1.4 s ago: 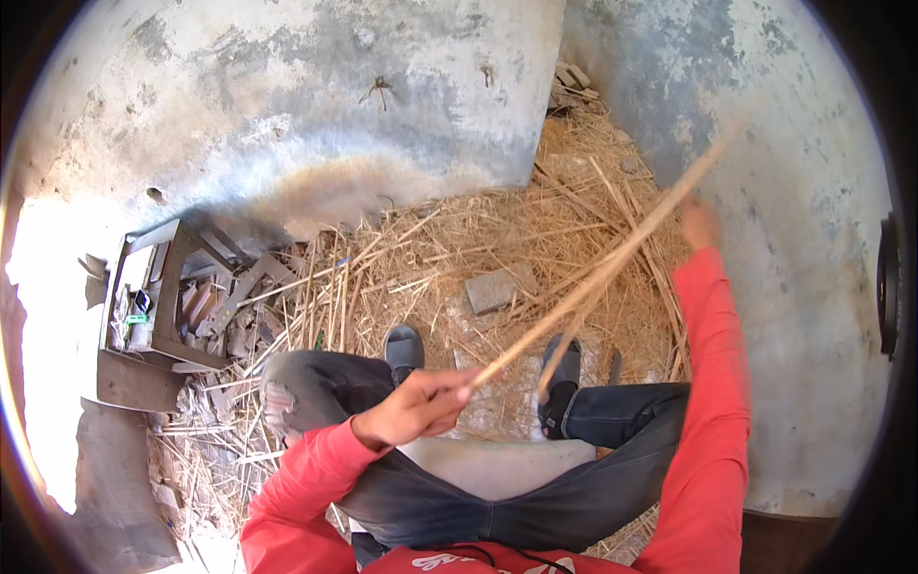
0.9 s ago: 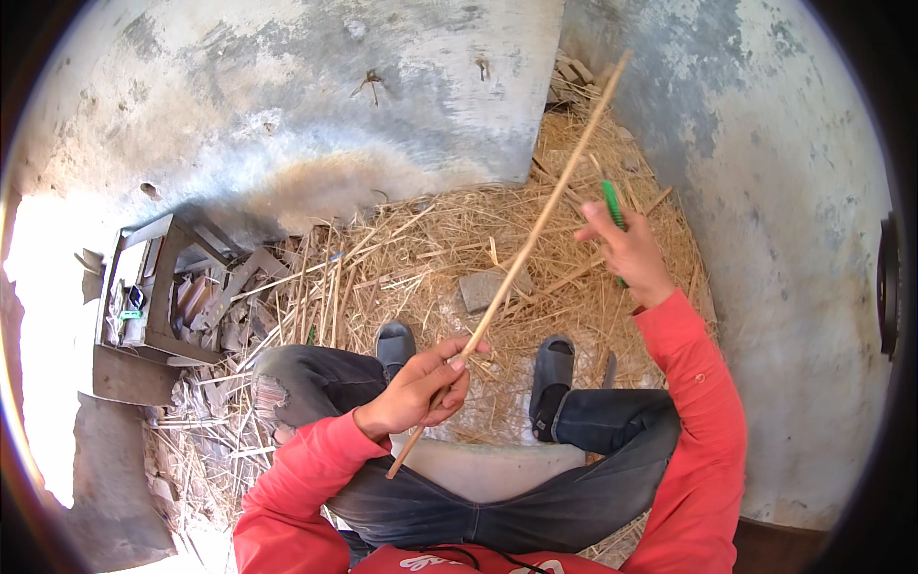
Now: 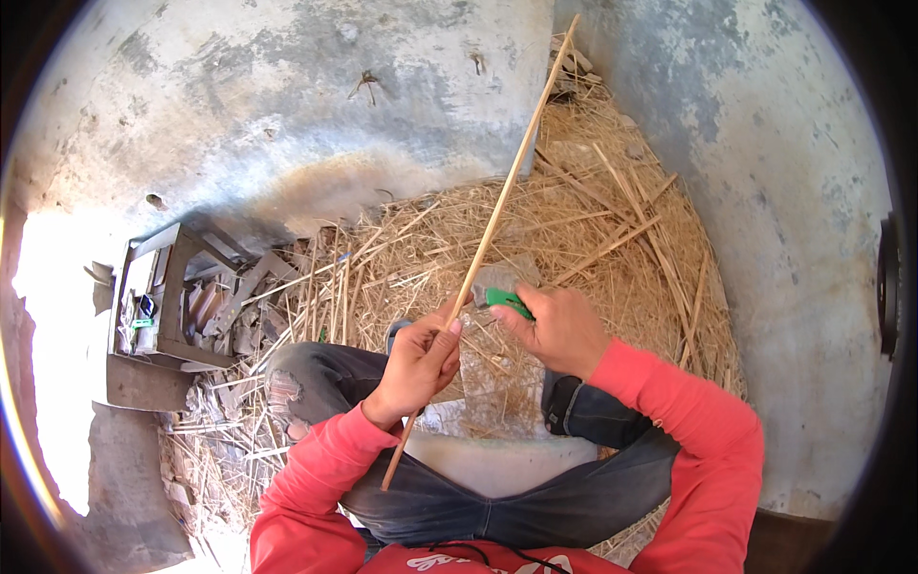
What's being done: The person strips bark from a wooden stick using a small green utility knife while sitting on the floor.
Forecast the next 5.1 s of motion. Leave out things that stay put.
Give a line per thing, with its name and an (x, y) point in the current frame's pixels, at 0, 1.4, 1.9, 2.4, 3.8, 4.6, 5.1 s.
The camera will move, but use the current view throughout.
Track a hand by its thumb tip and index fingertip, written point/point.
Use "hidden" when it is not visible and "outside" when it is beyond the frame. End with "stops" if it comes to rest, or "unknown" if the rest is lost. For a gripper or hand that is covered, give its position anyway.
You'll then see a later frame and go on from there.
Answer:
long thin wooden stick: (483, 251) (504, 276) (556, 252) (510, 255) (508, 248) (525, 270) (503, 251)
green utility knife: (511, 303) (713, 206) (613, 204) (508, 330) (505, 326) (720, 218) (507, 308)
left hand: (456, 324)/(469, 299) (449, 357)/(477, 347) (488, 355)/(514, 344) (472, 342)/(490, 332) (461, 347)/(478, 319) (454, 377)/(475, 353) (459, 351)/(471, 316)
right hand: (498, 313)/(524, 307) (699, 193)/(704, 206) (578, 201)/(573, 208) (494, 339)/(528, 340) (489, 331)/(523, 332) (710, 198)/(712, 213) (491, 323)/(520, 317)

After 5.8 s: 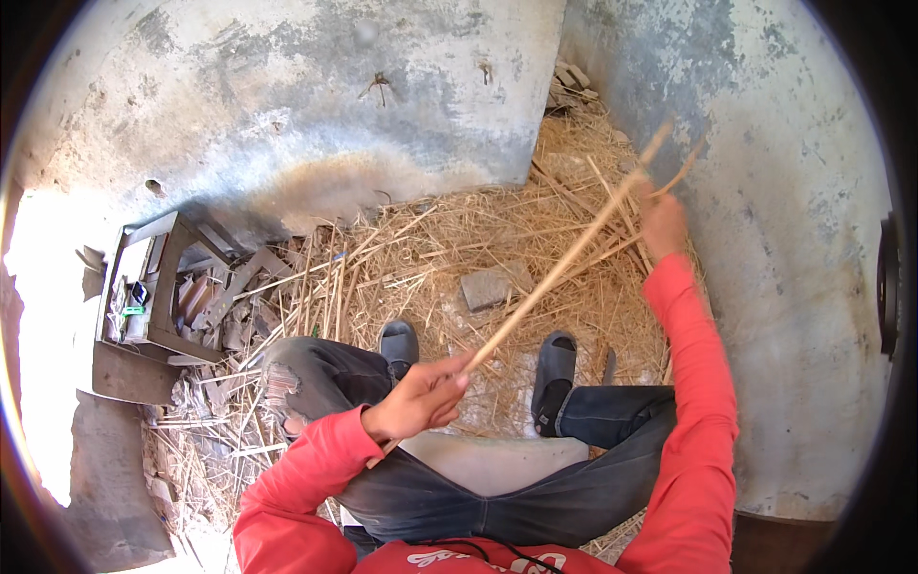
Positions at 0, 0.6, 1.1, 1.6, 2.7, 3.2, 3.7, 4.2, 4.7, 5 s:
long thin wooden stick: (532, 298) (551, 323) (514, 236) (518, 253) (541, 256) (518, 250) (547, 288) (540, 278) (534, 270) (514, 256)
green utility knife: hidden hidden (601, 211) (568, 222) (576, 224) (508, 325) (640, 197) (527, 280) (622, 218) (494, 351)
left hand: (466, 381)/(488, 358) (440, 387)/(466, 377) (459, 349)/(473, 319) (462, 361)/(472, 325) (466, 369)/(482, 341) (465, 361)/(475, 329) (464, 393)/(478, 362) unknown
right hand: (649, 182)/(654, 206) (746, 244)/(737, 265) (596, 220)/(606, 239) (544, 237)/(560, 258) (553, 227)/(544, 241) (494, 335)/(524, 334) (626, 191)/(631, 211) (527, 284)/(547, 292) (615, 222)/(616, 233) (486, 361)/(519, 360)

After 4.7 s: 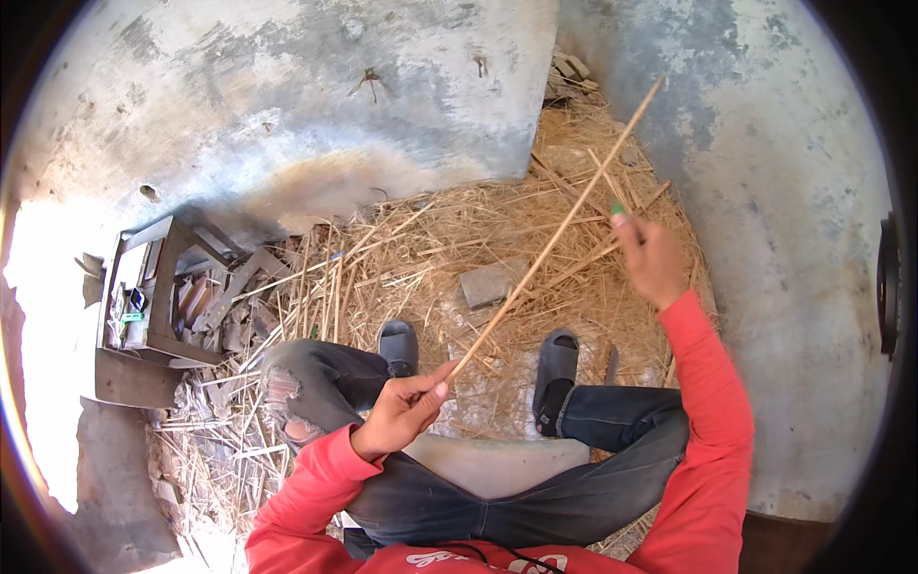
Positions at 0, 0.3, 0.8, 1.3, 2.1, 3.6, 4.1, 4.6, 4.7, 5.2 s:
long thin wooden stick: (531, 273) (509, 259) (506, 265) (535, 292) (552, 318) (553, 333) (522, 288) (544, 291) (544, 291) (528, 283)
green utility knife: (624, 217) (489, 359) (483, 360) (629, 202) (679, 204) (692, 211) (682, 206) (636, 202) (625, 210) (574, 243)
left hand: (445, 392)/(459, 364) (453, 375)/(462, 356) (446, 376)/(465, 367) (458, 397)/(472, 379) (465, 411)/(477, 398) (454, 421)/(474, 418) (453, 393)/(468, 380) (463, 399)/(477, 382) (464, 399)/(478, 382) (455, 394)/(470, 379)
right hand: (616, 222)/(617, 232) (480, 370)/(515, 367) (472, 373)/(501, 358) (605, 202)/(617, 228) (668, 197)/(676, 213) (680, 205)/(680, 209) (669, 194)/(667, 203) (623, 195)/(626, 216) (614, 208)/(612, 220) (576, 230)/(570, 233)

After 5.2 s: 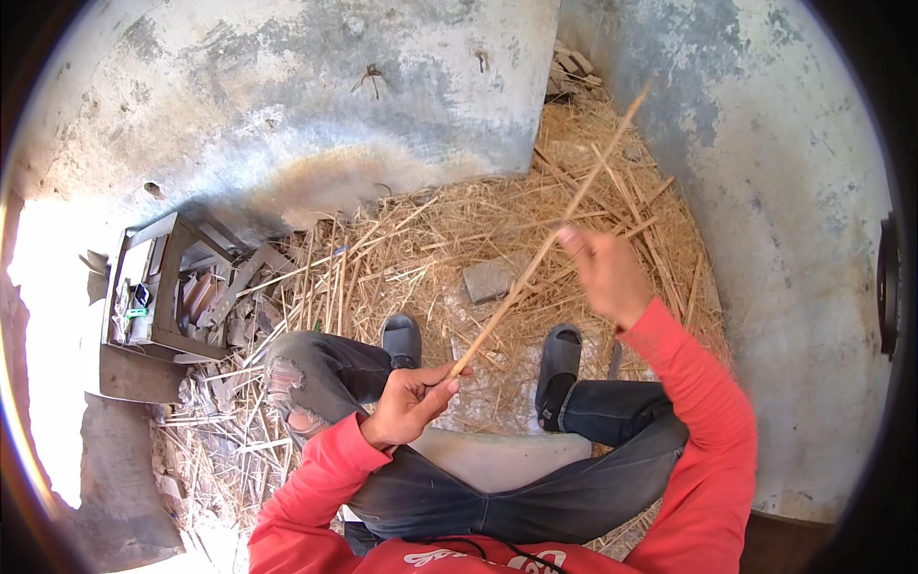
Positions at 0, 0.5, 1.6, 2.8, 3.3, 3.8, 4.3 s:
long thin wooden stick: (526, 274) (511, 264) (497, 252) (462, 236) (500, 256) (499, 247) (500, 235)
green utility knife: (572, 234) (543, 244) (510, 264) (492, 372) (482, 320) (496, 284) (510, 301)
left hand: (454, 386)/(470, 371) (449, 378)/(465, 363) (453, 361)/(468, 343) (418, 338)/(436, 320) (456, 359)/(465, 330) (454, 359)/(465, 330) (455, 360)/(455, 327)
right hand: (574, 221)/(568, 225) (547, 232)/(550, 256) (494, 286)/(508, 298) (470, 383)/(488, 380) (472, 325)/(493, 327) (490, 285)/(499, 304) (476, 315)/(490, 329)

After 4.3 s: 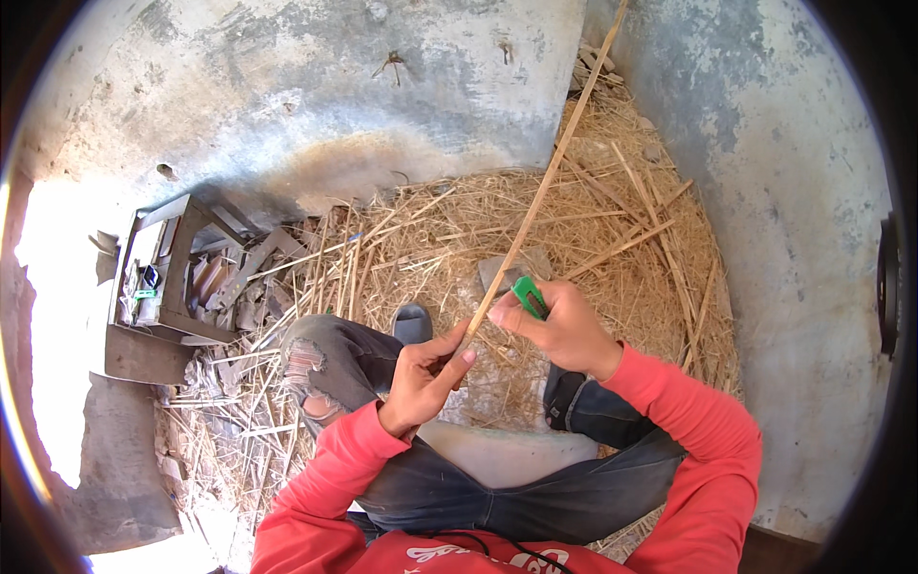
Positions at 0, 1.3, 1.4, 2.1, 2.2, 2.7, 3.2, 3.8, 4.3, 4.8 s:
long thin wooden stick: (524, 231) (498, 263) (498, 262) (502, 263) (518, 273) (496, 263) (502, 265) (547, 314) stops
green utility knife: (532, 298) (496, 314) (496, 315) (508, 304) (557, 246) (489, 328) (525, 259) (671, 199) (689, 201) (710, 204)
left hand: (472, 356)/(473, 321) (457, 352)/(471, 322) (457, 350)/(471, 320) (457, 363)/(473, 334) (457, 367)/(474, 339) (446, 349)/(470, 331) (457, 352)/(479, 332) (460, 393)/(487, 377) (433, 392)/(467, 398) (448, 399)/(475, 383)
right hand: (497, 311)/(509, 326) (480, 332)/(512, 320) (482, 328)/(514, 317) (507, 307)/(535, 303) (532, 269)/(561, 272) (485, 330)/(517, 315) (524, 266)/(551, 258) (666, 202)/(678, 206) (696, 183)/(694, 187) (686, 175)/(686, 190)

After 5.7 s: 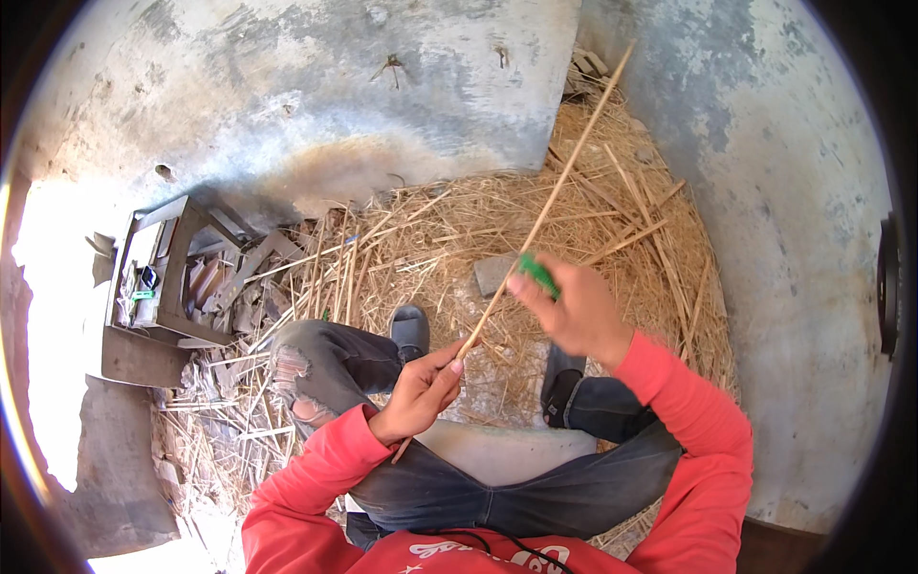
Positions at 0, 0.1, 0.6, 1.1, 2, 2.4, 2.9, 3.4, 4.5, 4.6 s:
long thin wooden stick: (522, 253) (511, 250) (503, 258) (518, 249) (526, 272) (511, 266) (524, 279) (529, 289) (556, 280) (556, 281)
green utility knife: (541, 276) (504, 324) (497, 315) (568, 253) (604, 209) (549, 252) (579, 225) (602, 220) (647, 192) (649, 195)
left hand: (463, 367)/(476, 337) (461, 362)/(471, 331) (460, 360)/(466, 328) (460, 368)/(459, 329) (456, 378)/(467, 350) (450, 367)/(465, 345) (454, 376)/(469, 355) (452, 381)/(467, 361) (458, 391)/(474, 363) (456, 390)/(472, 363)
right hand: (513, 287)/(529, 293) (492, 330)/(514, 328) (486, 327)/(512, 314) (557, 263)/(571, 266) (588, 216)/(592, 221) (522, 276)/(548, 284) (558, 241)/(574, 248) (581, 229)/(593, 231) (618, 191)/(622, 211) (624, 190)/(627, 213)

